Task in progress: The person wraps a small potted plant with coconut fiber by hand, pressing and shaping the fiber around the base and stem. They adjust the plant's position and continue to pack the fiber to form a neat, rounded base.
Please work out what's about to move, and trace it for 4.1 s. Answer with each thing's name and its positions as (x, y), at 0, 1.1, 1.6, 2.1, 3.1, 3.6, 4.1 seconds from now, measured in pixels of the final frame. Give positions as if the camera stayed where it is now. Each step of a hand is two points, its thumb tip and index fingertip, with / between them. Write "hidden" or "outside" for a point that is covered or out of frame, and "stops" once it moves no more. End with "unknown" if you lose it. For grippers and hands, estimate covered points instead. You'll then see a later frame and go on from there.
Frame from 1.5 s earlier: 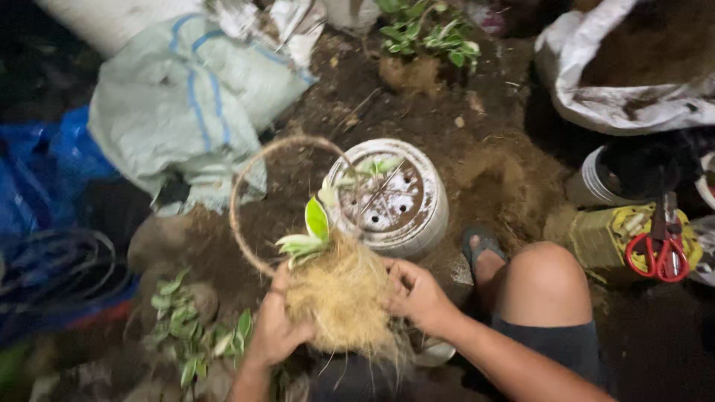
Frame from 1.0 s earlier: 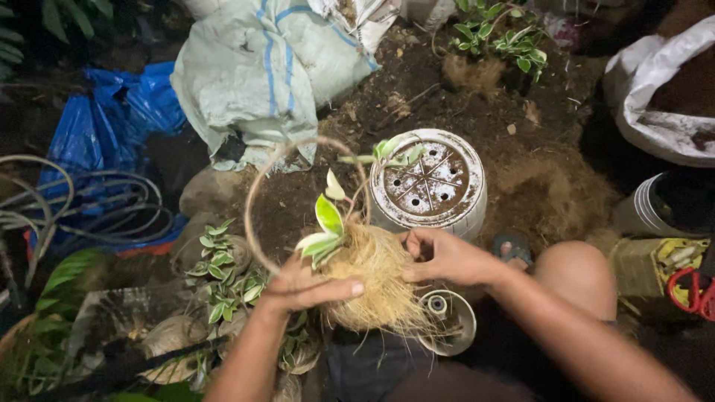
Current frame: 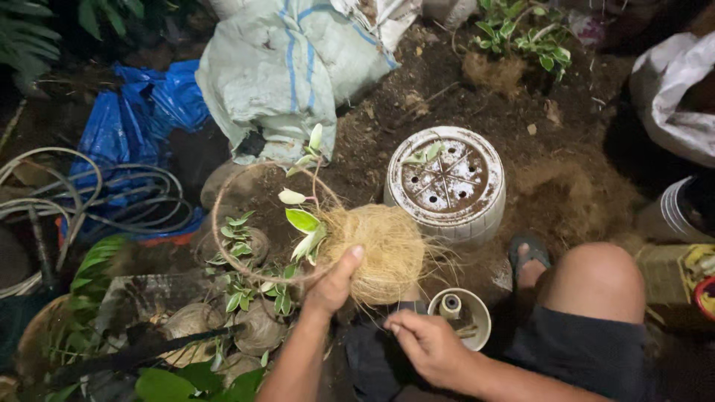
variegated plant in coconut fiber ball with hoop: (374, 254) (372, 227) (386, 267) (380, 249) (399, 251) (394, 241) (385, 240)
left hand: (360, 248)/(376, 236) (351, 233)/(345, 209) (362, 266)/(378, 218) (386, 280)/(353, 208) (393, 259)/(384, 213) (379, 236)/(370, 214) (355, 225)/(354, 206)
right hand: (395, 327)/(388, 327) (398, 339)/(390, 342) (456, 192)/(453, 201) (417, 265)/(412, 273) (393, 294)/(389, 289) (409, 290)/(399, 293) (387, 326)/(380, 323)

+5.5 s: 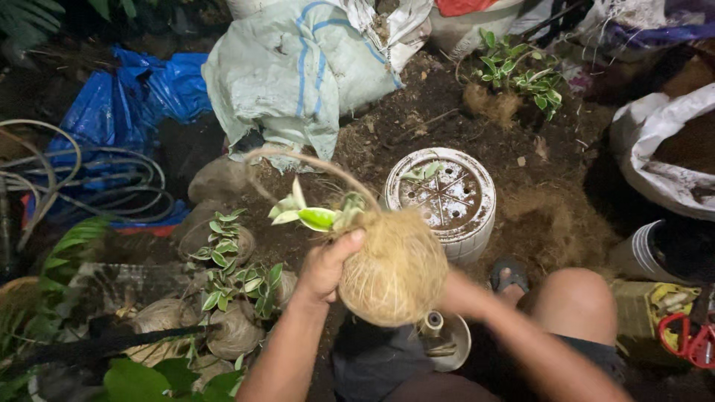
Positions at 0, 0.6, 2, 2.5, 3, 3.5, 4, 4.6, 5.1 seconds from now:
variegated plant in coconut fiber ball with hoop: (390, 266) (385, 256) (391, 306) (383, 287) (383, 289) (393, 274) (382, 285) (380, 288) (386, 276)
left hand: (361, 235)/(373, 217) (382, 243)/(364, 203) (349, 295)/(372, 247) (362, 283)/(372, 237) (364, 283)/(374, 243) (361, 268)/(362, 241) (329, 277)/(350, 234) (353, 267)/(361, 240) (354, 260)/(352, 246)
right hand: (412, 295)/(400, 274) (411, 257)/(402, 258) (420, 234)/(418, 238) (409, 234)/(403, 243) (429, 235)/(427, 247) (393, 368)/(384, 361) (414, 315)/(399, 296) (407, 264)/(399, 274) (391, 375)/(384, 365)

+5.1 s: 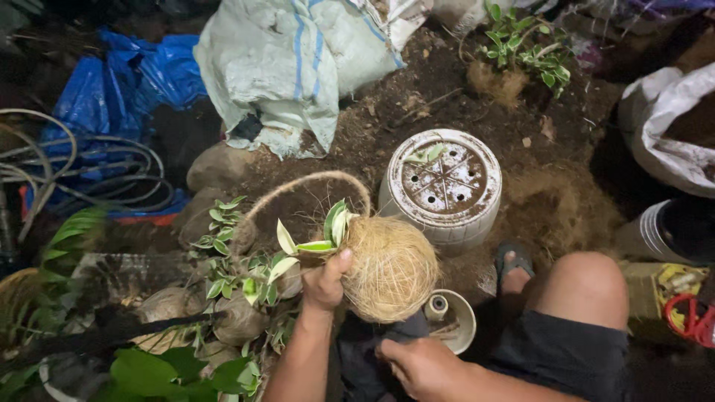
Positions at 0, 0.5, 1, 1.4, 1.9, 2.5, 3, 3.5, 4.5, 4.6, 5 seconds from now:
variegated plant in coconut fiber ball with hoop: (385, 268) (386, 300) (384, 293) (387, 290) (393, 289) (384, 302) (394, 305) (387, 277) (363, 267) (343, 268) (333, 282)
left hand: (353, 252)/(351, 238) (354, 272)/(369, 232) (372, 263)/(368, 231) (383, 263)/(370, 235) (404, 287)/(393, 247) (396, 309)/(399, 252) (406, 324)/(429, 261) (361, 267)/(348, 246) (352, 264)/(347, 257) (334, 267)/(331, 263) (323, 286)/(320, 271)
right hand: (393, 366)/(386, 355) (444, 227)/(437, 242) (405, 295)/(410, 286) (390, 368)/(374, 338) (362, 368)/(356, 350) (445, 266)/(436, 272) (422, 352)/(421, 247) (388, 310)/(429, 267) (369, 313)/(397, 258) (377, 331)/(385, 264) (431, 180)/(428, 188)

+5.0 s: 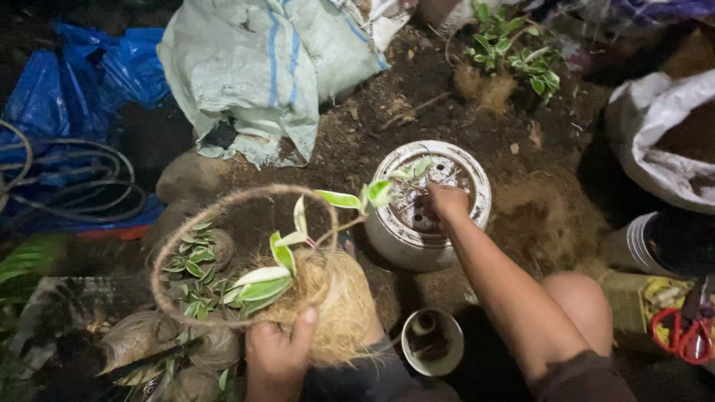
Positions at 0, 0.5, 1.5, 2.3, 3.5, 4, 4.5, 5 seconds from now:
variegated plant in coconut fiber ball with hoop: (322, 305) (333, 314) (339, 337) (341, 321) (342, 325) (342, 317) (347, 323) (345, 334)
small variegated leafy cutting: (412, 171) (442, 168) (335, 333) (326, 286) (291, 333) (293, 315) (325, 340) (352, 354)
left hand: (310, 311)/(308, 292) (302, 317)/(311, 295) (328, 320)/(325, 292) (327, 297)/(325, 283) (324, 301)/(328, 285) (316, 283)/(323, 283) (316, 279)/(310, 268) (319, 297)/(311, 286)
right hand: (427, 182)/(424, 190) (445, 171)/(437, 172) (384, 290)/(380, 257) (366, 256)/(358, 234) (340, 262)/(341, 247) (347, 262)/(332, 240) (354, 281)/(327, 262) (395, 285)/(356, 282)

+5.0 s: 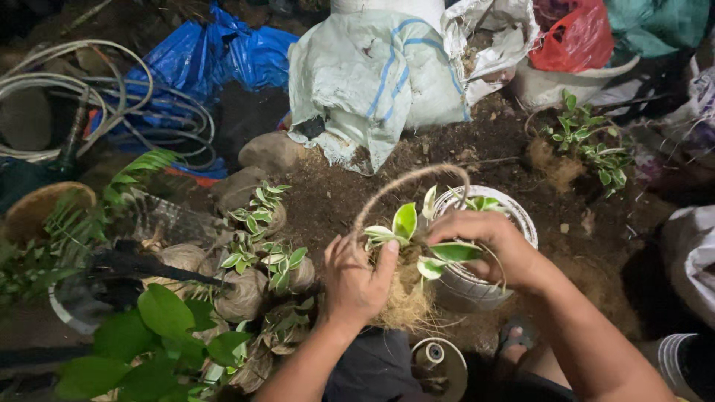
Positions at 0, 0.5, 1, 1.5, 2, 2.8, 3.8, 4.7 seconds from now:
small variegated leafy cutting: (449, 258) (437, 266) (417, 258) (415, 232) (415, 238) (410, 249) (409, 250) (416, 252)
left hand: (392, 246)/(380, 241) (400, 255)/(390, 242) (396, 250)/(386, 242) (392, 249)/(387, 238) (390, 248)/(382, 243) (391, 251)/(380, 248) (391, 231)/(386, 232) (398, 245)/(389, 249)
right hand: (454, 259)/(428, 241) (441, 269)/(427, 245) (417, 271)/(418, 242) (420, 245)/(415, 227) (416, 245)/(416, 226) (411, 252)/(407, 236) (420, 251)/(405, 237) (415, 259)/(415, 235)

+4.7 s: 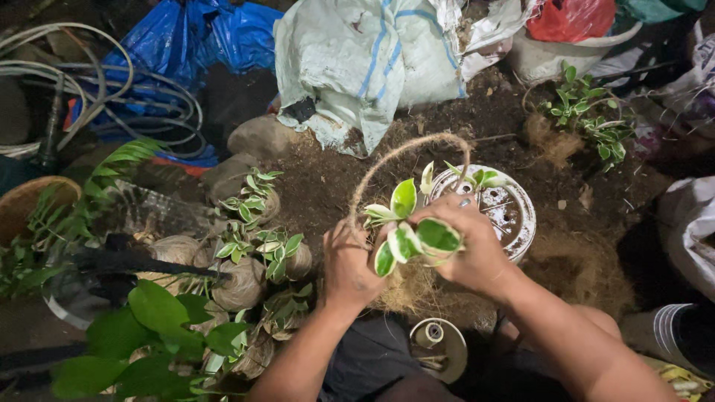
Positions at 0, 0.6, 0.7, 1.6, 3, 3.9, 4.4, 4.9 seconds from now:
variegated plant in coconut fiber ball with hoop: (398, 275) (398, 272) (399, 272) (396, 266) (385, 276) stops
small variegated leafy cutting: (413, 241) (415, 231) (414, 228) (405, 214) (459, 308) (441, 305) (433, 287) (426, 289)
left hand: (394, 235)/(385, 239) (400, 231)/(380, 229) (395, 229)/(381, 232) (385, 227)/(375, 218) (390, 277)/(383, 237) (392, 278)/(388, 236) (405, 286)/(389, 250) (404, 290)/(384, 253)
right hand: (412, 248)/(412, 224) (413, 234)/(419, 228) (412, 232)/(422, 221) (417, 204)/(410, 203) (446, 306)/(442, 285) (439, 313)/(426, 285) (429, 306)/(425, 262) (429, 300)/(426, 266)

